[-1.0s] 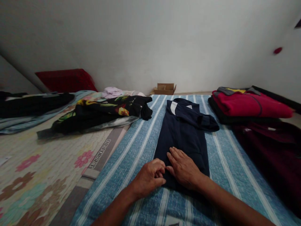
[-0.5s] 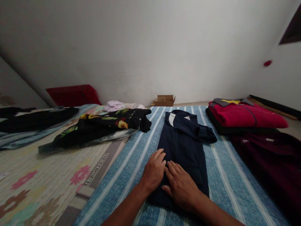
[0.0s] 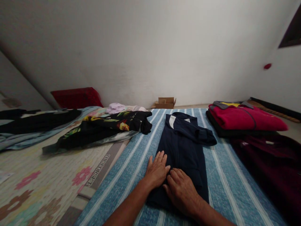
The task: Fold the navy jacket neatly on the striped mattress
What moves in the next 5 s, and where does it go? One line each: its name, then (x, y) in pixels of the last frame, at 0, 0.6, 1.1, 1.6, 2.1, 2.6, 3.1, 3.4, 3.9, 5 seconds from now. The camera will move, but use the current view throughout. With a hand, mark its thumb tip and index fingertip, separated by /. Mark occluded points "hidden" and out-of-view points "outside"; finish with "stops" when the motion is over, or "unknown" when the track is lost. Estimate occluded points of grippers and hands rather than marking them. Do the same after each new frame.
navy jacket with white panels: (182, 154) (183, 161) (183, 160) (180, 160) (179, 157) (177, 154) (178, 155) stops
left hand: (168, 166)/(167, 155) (173, 165)/(174, 155) (176, 166)/(174, 156) (179, 170)/(176, 161) (176, 162)/(176, 161) stops
right hand: (166, 185)/(165, 179) (176, 147)/(176, 149) (175, 145)/(177, 148) unknown

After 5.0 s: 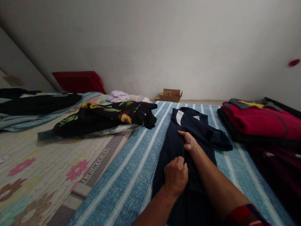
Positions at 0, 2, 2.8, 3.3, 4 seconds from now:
navy jacket with white panels: (186, 156) (188, 158) (189, 161) stops
left hand: (184, 164)/(184, 165) (183, 148)/(177, 136) (187, 150)/(180, 138) (187, 150)/(180, 138) (179, 151)/(181, 153)
right hand: (177, 133)/(172, 134) (179, 132)/(172, 137) (176, 133)/(172, 141) unknown

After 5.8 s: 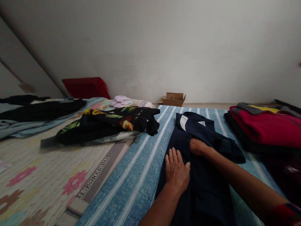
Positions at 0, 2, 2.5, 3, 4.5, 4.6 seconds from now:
navy jacket with white panels: hidden (193, 170) (195, 171) (197, 177) (199, 171) (199, 171)
left hand: (188, 162)/(178, 151) (174, 148)/(179, 149) (174, 148)/(178, 148) (178, 156)/(178, 150) (191, 155)/(189, 146) (192, 151)/(189, 142)

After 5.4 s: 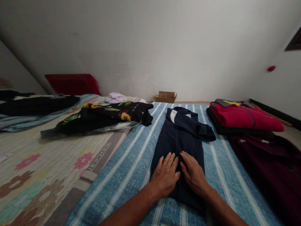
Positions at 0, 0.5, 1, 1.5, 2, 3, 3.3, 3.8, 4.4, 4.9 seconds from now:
navy jacket with white panels: (182, 148) (182, 148) (181, 134) (182, 132) (182, 131) (179, 131) stops
left hand: (180, 173)/(179, 159) (176, 167)/(177, 155) unknown
right hand: (182, 164)/(178, 155) (182, 161)/(176, 155) (202, 127)/(200, 125) (203, 126)/(207, 127) (203, 127)/(204, 130) (205, 126)/(209, 125) (207, 126)/(212, 123) (211, 123)/(215, 120) (212, 125)/(215, 122) (210, 126)/(212, 123)

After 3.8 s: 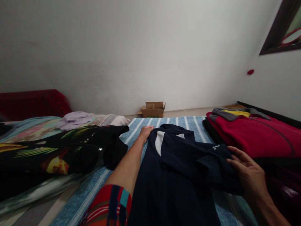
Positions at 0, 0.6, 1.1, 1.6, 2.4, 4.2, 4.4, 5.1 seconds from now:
navy jacket with white panels: (175, 173) (175, 176) (174, 177) (174, 180) (180, 184) (177, 183) (176, 186) (176, 189)
left hand: (155, 129)/(155, 128) (156, 131)/(156, 130) (156, 132)/(157, 133) (161, 139)/(158, 134) (169, 140)/(165, 135) (168, 140)/(170, 142) (168, 140)/(171, 141) (170, 143)/(169, 142)
right hand: (226, 158)/(228, 147) (228, 159)/(230, 150) (224, 161)/(224, 151) (223, 162)/(222, 153) (222, 156)/(221, 151) outside outside outside

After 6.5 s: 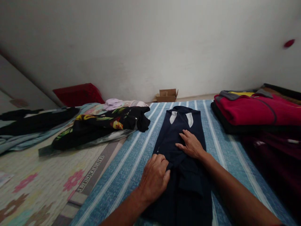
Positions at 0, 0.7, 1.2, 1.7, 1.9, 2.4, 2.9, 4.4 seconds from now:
navy jacket with white panels: (180, 156) (179, 156) (181, 156) (180, 156) (180, 155) (179, 154) (179, 153) (180, 144)
left hand: (167, 171)/(169, 168) (170, 180)/(175, 179) (173, 165)/(174, 158) (162, 151)/(161, 147) (161, 150)/(161, 149) (160, 149)/(158, 148) (159, 149)/(159, 145) (176, 134)/(177, 131)
right hand: (177, 144)/(180, 134) (179, 142)/(178, 139) (178, 158)/(176, 159) (180, 163)/(175, 165) (181, 162)/(177, 166) (181, 159)/(177, 162) (178, 172)/(175, 168) (172, 160)/(174, 162)

